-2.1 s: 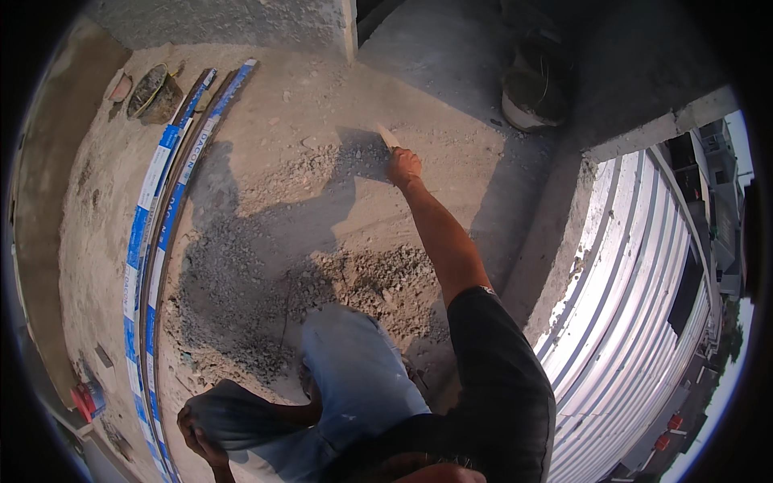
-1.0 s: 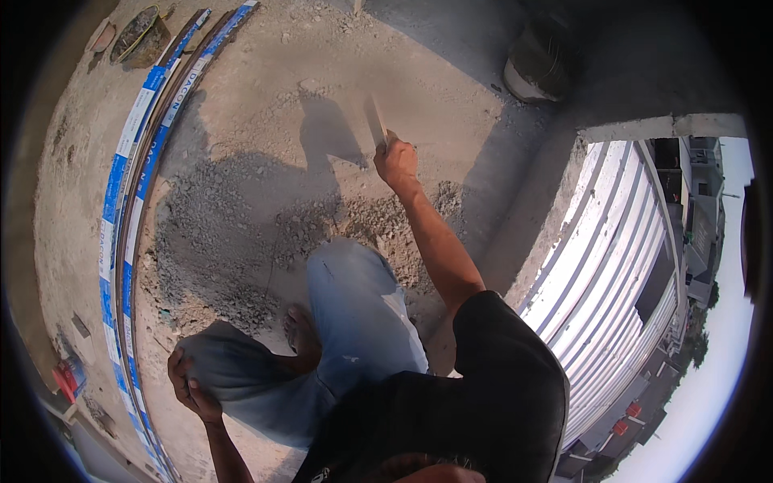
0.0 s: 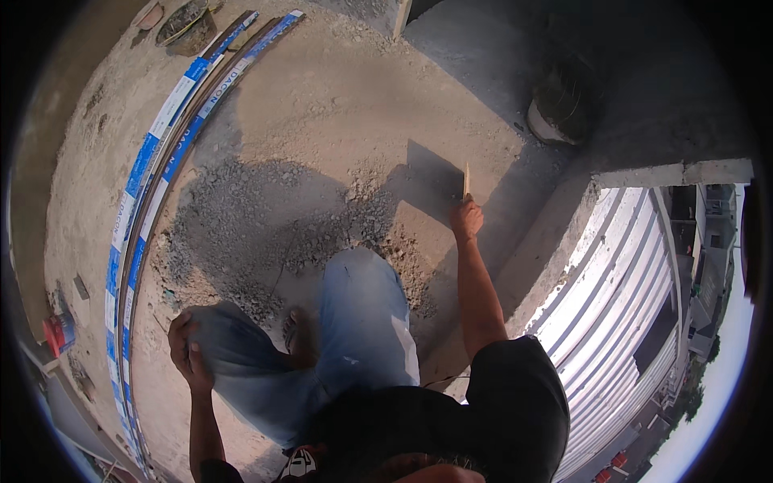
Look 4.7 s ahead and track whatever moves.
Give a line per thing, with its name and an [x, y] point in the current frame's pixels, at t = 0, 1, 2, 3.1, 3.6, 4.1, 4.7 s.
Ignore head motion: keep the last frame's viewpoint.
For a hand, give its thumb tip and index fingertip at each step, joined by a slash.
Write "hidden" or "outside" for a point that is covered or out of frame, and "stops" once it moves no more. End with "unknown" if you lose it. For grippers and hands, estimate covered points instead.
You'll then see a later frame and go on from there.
flat rectangular scraping board: [466, 184] [391, 188] [446, 291] [319, 221] [417, 236] [315, 174] [388, 153]
left hand: [195, 343]/[195, 325] [209, 361]/[196, 351] [204, 332]/[201, 317] [169, 356]/[166, 345] [171, 383]/[165, 374] [170, 390]/[166, 380] [167, 374]/[164, 364]
right hand: [457, 202]/[461, 199] [396, 211]/[400, 203] [436, 314]/[443, 311] [328, 229]/[333, 233] [423, 229]/[422, 230] [311, 186]/[314, 190] [380, 171]/[386, 166]

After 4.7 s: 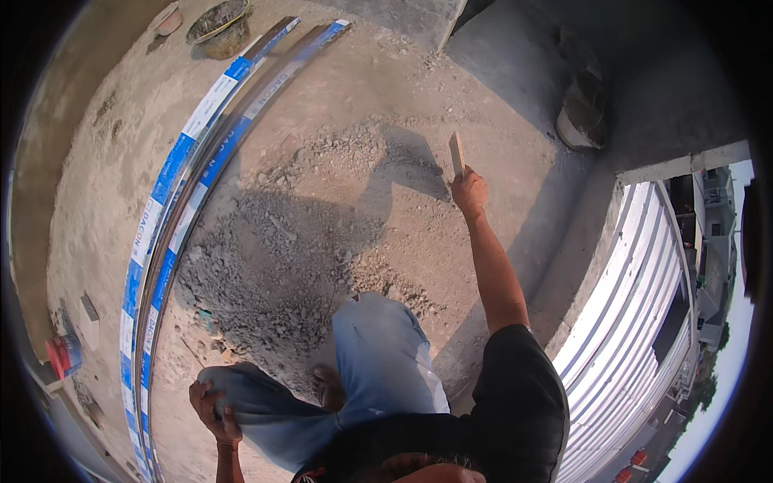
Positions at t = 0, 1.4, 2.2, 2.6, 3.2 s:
flat rectangular scraping board: [457, 157] [396, 204] [416, 259] [411, 237] [328, 226]
left hand: [228, 408]/[220, 395] [223, 380]/[220, 365] [229, 382]/[222, 369] [240, 421]/[230, 408] [252, 437]/[242, 422]
right hand: [451, 174]/[454, 170] [408, 232]/[410, 228] [425, 281]/[428, 279] [410, 245]/[412, 245] [322, 242]/[325, 240]

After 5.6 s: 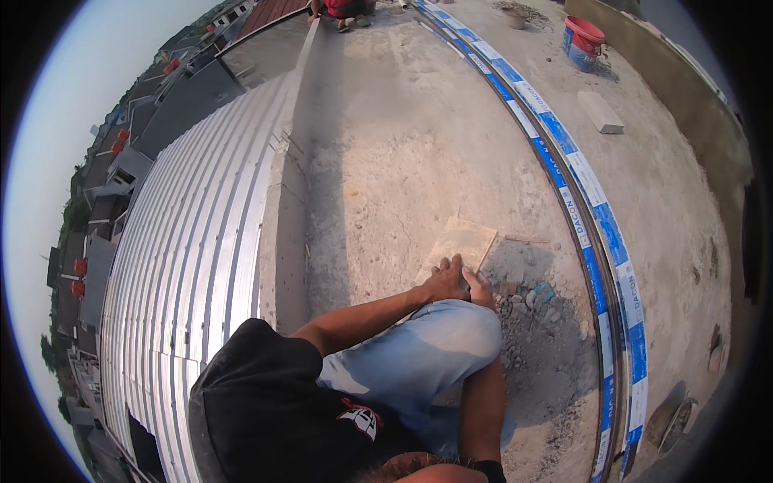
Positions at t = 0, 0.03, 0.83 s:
flat rectangular scraping board: [458, 251] [456, 251] [314, 277]
left hand: [468, 295]/[453, 255] [466, 293]/[450, 255] [324, 299]/[317, 296]
right hand: [466, 266]/[462, 268] [463, 266]/[458, 267] [492, 348]/[488, 345]

